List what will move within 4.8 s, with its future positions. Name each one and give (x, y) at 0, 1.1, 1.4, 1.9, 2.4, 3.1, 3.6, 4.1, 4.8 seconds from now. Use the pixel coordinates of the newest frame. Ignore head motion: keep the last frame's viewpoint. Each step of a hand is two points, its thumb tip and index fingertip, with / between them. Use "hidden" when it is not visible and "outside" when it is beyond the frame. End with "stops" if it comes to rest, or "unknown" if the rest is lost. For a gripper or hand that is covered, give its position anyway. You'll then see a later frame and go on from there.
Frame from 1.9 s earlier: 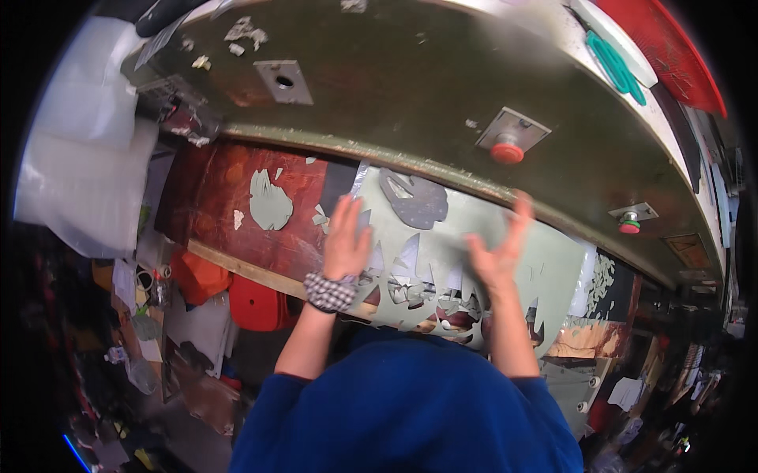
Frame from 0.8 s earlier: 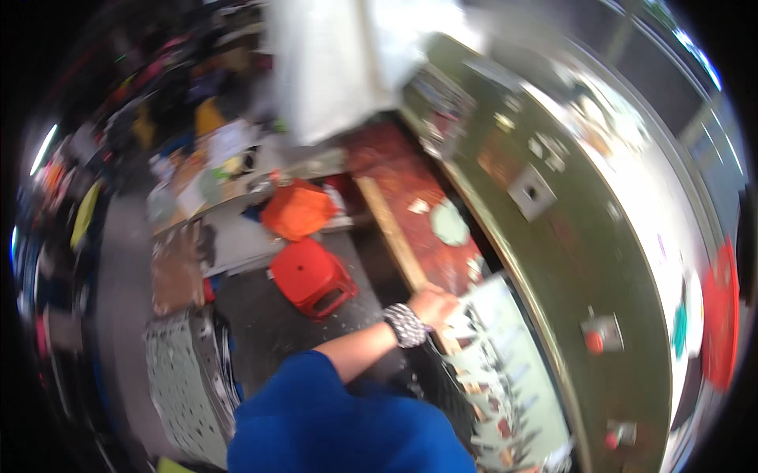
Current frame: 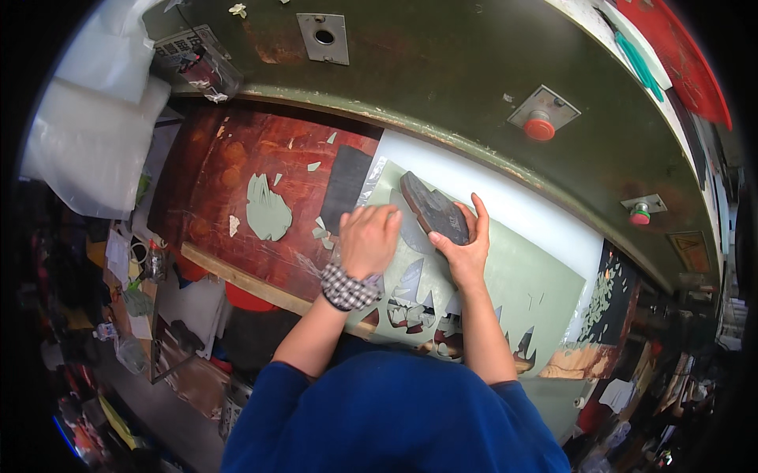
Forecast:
dark metal cutting die: (435, 210) (465, 205) (527, 226) (494, 261) (512, 214) (512, 214) (512, 214) (512, 214) (492, 238)
green sheet with cut-out holes: (486, 278) (486, 278) (486, 278) (486, 278) (472, 253) (463, 245) (457, 256) (441, 289) (442, 272)
white cutting board: (491, 219) (491, 219) (491, 219) (491, 219) (481, 237) (484, 228) (478, 237) (479, 248) (500, 226)
green cut-out piece: hidden (450, 221) (421, 228) (411, 185) stops
left hand: (394, 216)/(390, 212) (453, 197)/(442, 211) (393, 215)/(387, 219) (360, 231)/(358, 214) (331, 226)/(323, 222) (340, 200)/(334, 209) (335, 232)/(327, 241) (315, 286)/(312, 296) (439, 251)/(438, 247)
right hand: (426, 236)/(471, 197) (473, 233)/(486, 203) (526, 250)/(529, 224) (473, 283)/(521, 249) (601, 233)/(642, 249) (527, 254)/(539, 240) (567, 317)/(567, 323) (571, 304)/(586, 299) (481, 256)/(498, 230)

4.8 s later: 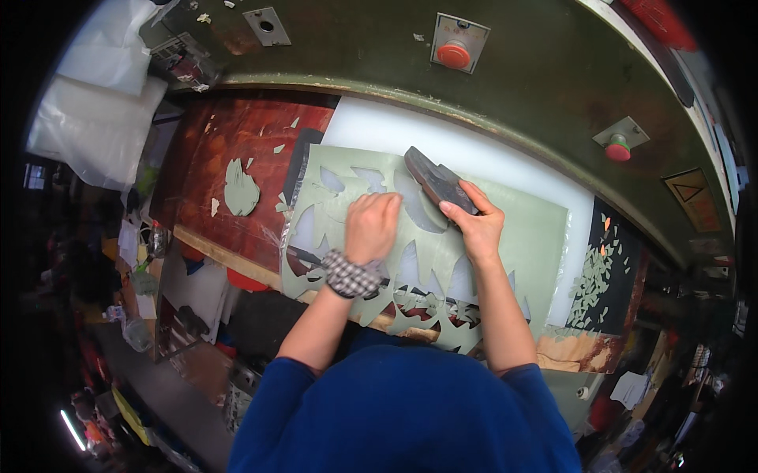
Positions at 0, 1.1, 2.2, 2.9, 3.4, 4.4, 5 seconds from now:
dark metal cutting die: (439, 184) (501, 180) (501, 180) (478, 239) (489, 240) (538, 251) (559, 206)
green sheet with cut-out holes: (426, 251) (426, 251) (423, 217) (425, 258) (425, 258) (425, 258) (399, 271)
white cutting board: (456, 177) (456, 177) (451, 196) (460, 189) (460, 189) (460, 189) (448, 196)
left hand: (392, 201)/(394, 199) (300, 173)/(291, 159) (288, 203)/(291, 216) (438, 264)/(438, 229) (432, 250)/(433, 244) (438, 223)/(434, 198) (273, 224)/(277, 236)
right hand: (437, 207)/(458, 183) (555, 190)/(602, 189) (550, 265)/(567, 262) (456, 265)/(503, 228) (464, 259)/(519, 221) (509, 270)/(567, 244) (581, 194)/(629, 211)

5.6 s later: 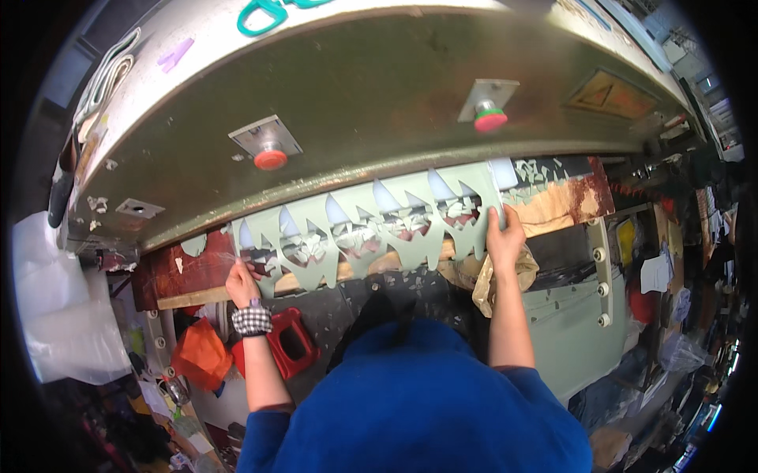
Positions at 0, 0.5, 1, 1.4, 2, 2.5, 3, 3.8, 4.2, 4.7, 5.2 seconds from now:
dark metal cutting die: (474, 206) (474, 206) (501, 241) (551, 245) (571, 270) stops
green sheet with cut-out holes: (367, 225) (362, 243) (384, 286) stops
green cut-out piece: (280, 264) (280, 264) (280, 264) (280, 264) (280, 264) (280, 264) (280, 264) (280, 264) (303, 305) (306, 302) (304, 284)
green cut-out piece: hidden hidden hidden (492, 250) (473, 287) (420, 257) (421, 272) (244, 335) (291, 320) (301, 320) (301, 309)
left hand: (237, 260)/(252, 270) (236, 299)/(247, 300) (427, 263)/(426, 252) (479, 241)/(480, 248) (453, 298)/(459, 284) (401, 261)/(385, 241) (442, 306)/(451, 274) (261, 331)/(249, 322) (303, 331)/(296, 312) (288, 345)/(294, 323) (290, 322)/(287, 297)
right hand: (492, 207)/(507, 199) (466, 228)/(496, 198) (507, 249)/(514, 211) (562, 255)/(549, 225) (489, 294)/(503, 271) (523, 271)/(530, 260) (527, 300)/(543, 285) (463, 278)/(477, 254) (425, 300)/(429, 283) (334, 340)/(351, 343) (408, 346)/(411, 351)

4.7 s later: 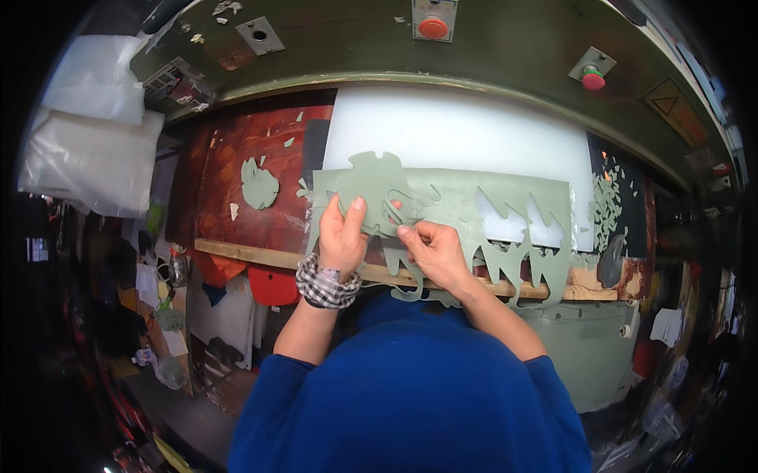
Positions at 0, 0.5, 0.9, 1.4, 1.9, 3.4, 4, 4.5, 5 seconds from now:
green sheet with cut-out holes: (444, 227) (444, 227) (444, 227) (444, 227) (444, 227) (460, 237) (448, 247) (502, 351) (378, 459)
green cut-out piece: (377, 192) (389, 172) (424, 203) (409, 154) (392, 155) (256, 185) hidden hidden hidden
green cut-out piece: (377, 189) (386, 172) (431, 202) (408, 154) (391, 155) (255, 185) hidden hidden hidden
left hand: (359, 199)/(374, 182) (371, 178)/(375, 158) (437, 238)/(450, 205) (367, 138)/(386, 144) (355, 155)/(369, 159) (258, 223)/(262, 202) (360, 205)/(366, 205) (516, 299)/(520, 297) (373, 450)/(366, 454)
right hand: (395, 232)/(407, 249) (470, 262)/(466, 275) (492, 255)/(502, 240) (466, 227)/(472, 230) (409, 206)/(423, 222) (575, 264)/(584, 260) (547, 312)/(542, 312) (522, 467)/(511, 467) outside

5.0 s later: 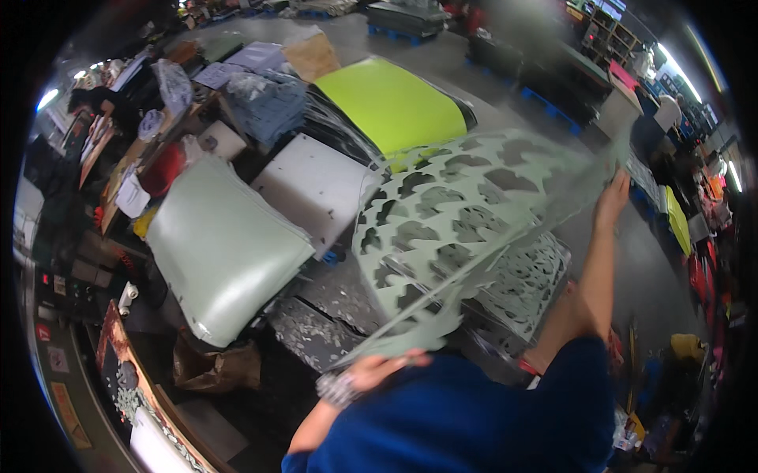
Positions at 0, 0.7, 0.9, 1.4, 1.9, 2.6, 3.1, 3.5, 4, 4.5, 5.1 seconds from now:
green sheet with cut-out holes: (468, 225) (473, 246) (473, 246) (473, 246) (473, 246) (473, 246) hidden hidden hidden hidden hidden
whole pale green sheet: (225, 248) (225, 248) (225, 248) (216, 249) (211, 241) (242, 303) outside outside outside outside outside
left hand: (403, 363)/(420, 354) (377, 321)/(381, 319) (333, 285)/(338, 287) (295, 286)/(310, 286) (253, 279)/(261, 283) (182, 308)/(183, 312) (252, 395)/(257, 392) unknown
right hand: (617, 174)/(613, 165) (501, 306)/(498, 308) (485, 286)/(483, 287) (414, 257)/(416, 257) (401, 258)/(406, 258) (281, 232)/(273, 182) (283, 323)/(281, 326) (203, 391)/(213, 387) (175, 383)/(186, 383) (147, 407)/(139, 403) (141, 434)/(141, 426)

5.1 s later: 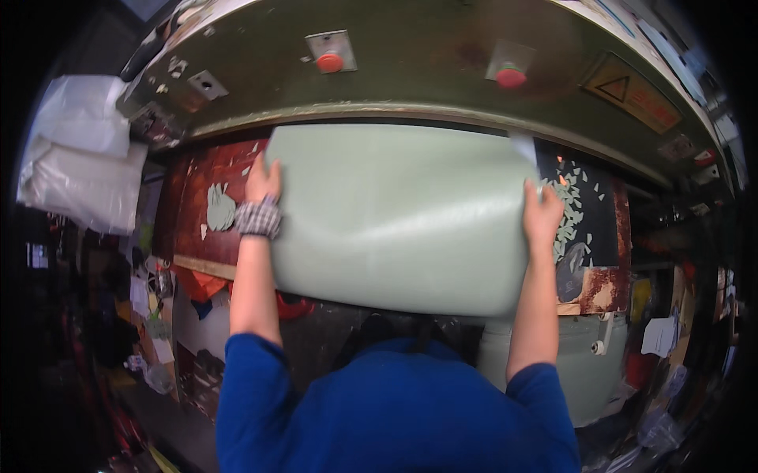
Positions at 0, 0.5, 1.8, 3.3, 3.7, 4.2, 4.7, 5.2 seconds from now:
dark metal cutting die: (572, 272) (573, 267) (315, 195) (329, 130) (308, 145) (320, 128) (347, 140) (359, 144)
whole pale green sheet: (397, 219) (407, 220) (398, 143) stops
white cutting board: (431, 197) (431, 197) (431, 197) (410, 155) (397, 161) stops
left hand: (276, 162)/(260, 152) (353, 252)/(337, 216) (295, 219)/(279, 196) (324, 187)/(324, 186) (298, 163)/(297, 154) (303, 138)/(304, 146) (297, 162)/(289, 146) (307, 195)/(306, 184)
right hand: (526, 187)/(532, 193) (559, 278)/(586, 266) (316, 222)/(330, 177) (445, 177)/(452, 172) (316, 169)/(318, 127) (325, 138)/(352, 118) (347, 168)/(365, 115) (494, 80)/(559, 90)

